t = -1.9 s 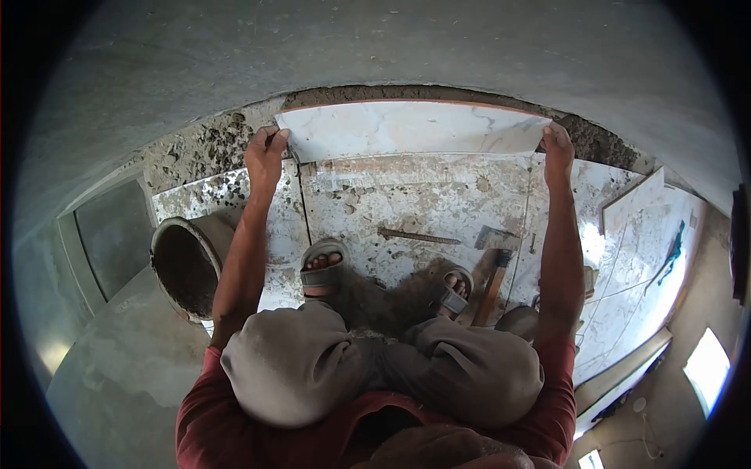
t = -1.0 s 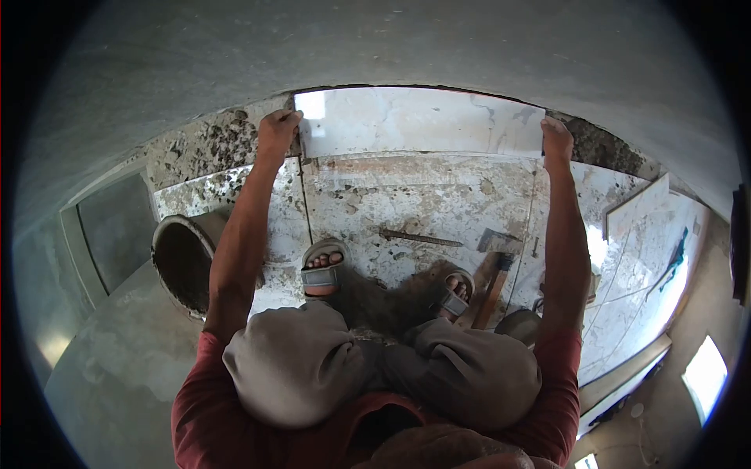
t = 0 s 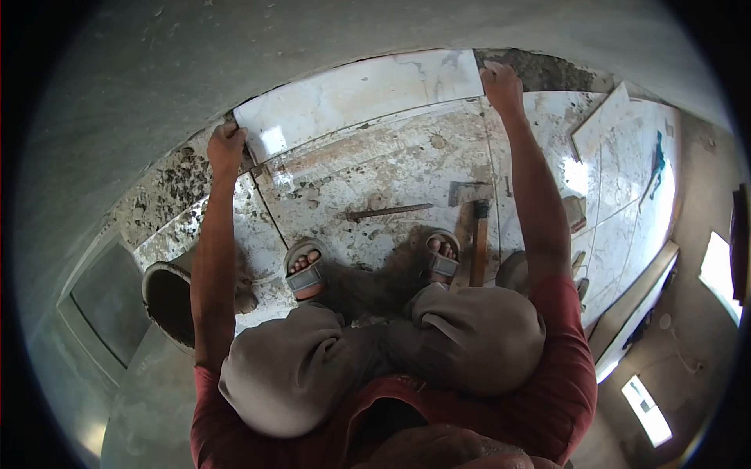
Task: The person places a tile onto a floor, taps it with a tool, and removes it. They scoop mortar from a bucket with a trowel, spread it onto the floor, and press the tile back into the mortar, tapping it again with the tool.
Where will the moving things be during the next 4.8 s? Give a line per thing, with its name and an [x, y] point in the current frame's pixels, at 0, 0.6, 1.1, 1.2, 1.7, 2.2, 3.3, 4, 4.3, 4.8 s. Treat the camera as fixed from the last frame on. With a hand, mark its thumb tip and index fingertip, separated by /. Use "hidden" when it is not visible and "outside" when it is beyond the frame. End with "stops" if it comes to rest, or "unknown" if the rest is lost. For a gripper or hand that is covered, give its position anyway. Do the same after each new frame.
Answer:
wooden-handled hatchet: [479, 225] [486, 221] [577, 100] [567, 96] [563, 95] [560, 87] [520, 73] [505, 74] [463, 77] [346, 97]
left hand: [247, 127]/[238, 125] [305, 142]/[308, 103] [302, 142]/[308, 100] [301, 143]/[308, 101] [300, 144]/[307, 101] [298, 145]/[304, 102] [298, 143]/[302, 102] [295, 143]/[300, 102] [293, 142]/[299, 101] [212, 150]/[211, 140]
right hand: [480, 68]/[486, 61] [475, 208]/[490, 197] [588, 95]/[585, 89] [578, 91]/[576, 86] [557, 78]/[566, 78] [546, 73]/[553, 65] [503, 59]/[504, 54] [495, 61]/[503, 52] [448, 69]/[452, 61] [340, 96]/[336, 82]

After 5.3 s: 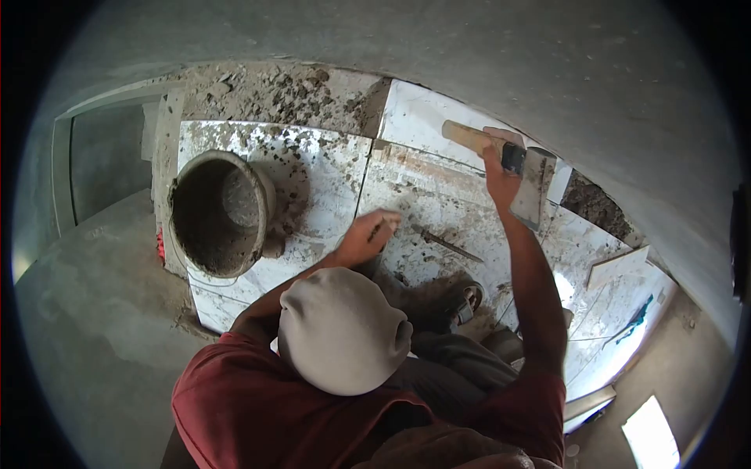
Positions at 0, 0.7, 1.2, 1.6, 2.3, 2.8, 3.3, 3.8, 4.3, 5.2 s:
wooden-handled hatchet: [498, 149] [499, 149] [494, 149] [543, 177] [573, 191] [552, 168] [519, 169] [542, 173] [531, 154] [516, 136]
left hand: [392, 224]/[397, 216] [402, 237]/[409, 227] [396, 158]/[400, 149] [459, 138]/[476, 125] [459, 134]/[473, 120] [453, 147]/[469, 119] [503, 150]/[510, 126] [504, 157]/[509, 132] [417, 221]/[424, 208] [417, 230]/[422, 216]
right hand: [486, 139]/[491, 130] [491, 135]/[495, 129] [493, 136]/[493, 131] [544, 164]/[548, 162] [569, 176]/[575, 176] [547, 152]/[553, 152] [510, 150]/[518, 136] [545, 187]/[556, 161] [533, 165]/[541, 146] [519, 144]/[529, 123]

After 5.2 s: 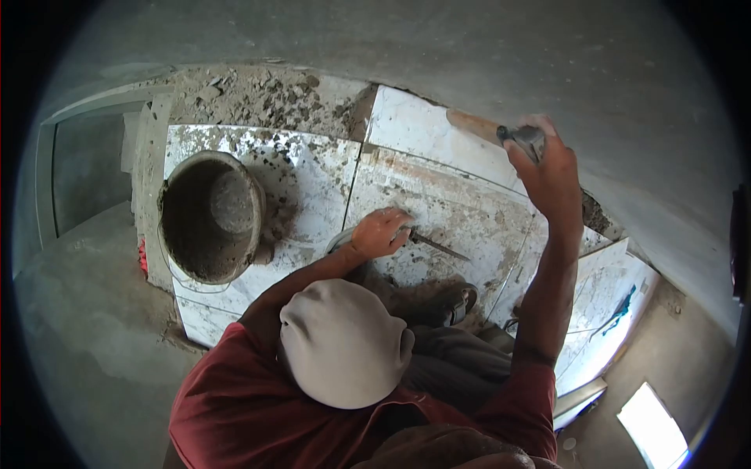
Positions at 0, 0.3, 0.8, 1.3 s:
wooden-handled hatchet: [505, 134] [525, 140] [562, 167] [509, 232]
right hand: [508, 141]/[516, 121] [528, 147]/[535, 132] [572, 168]/[581, 156] [504, 261]/[501, 250]

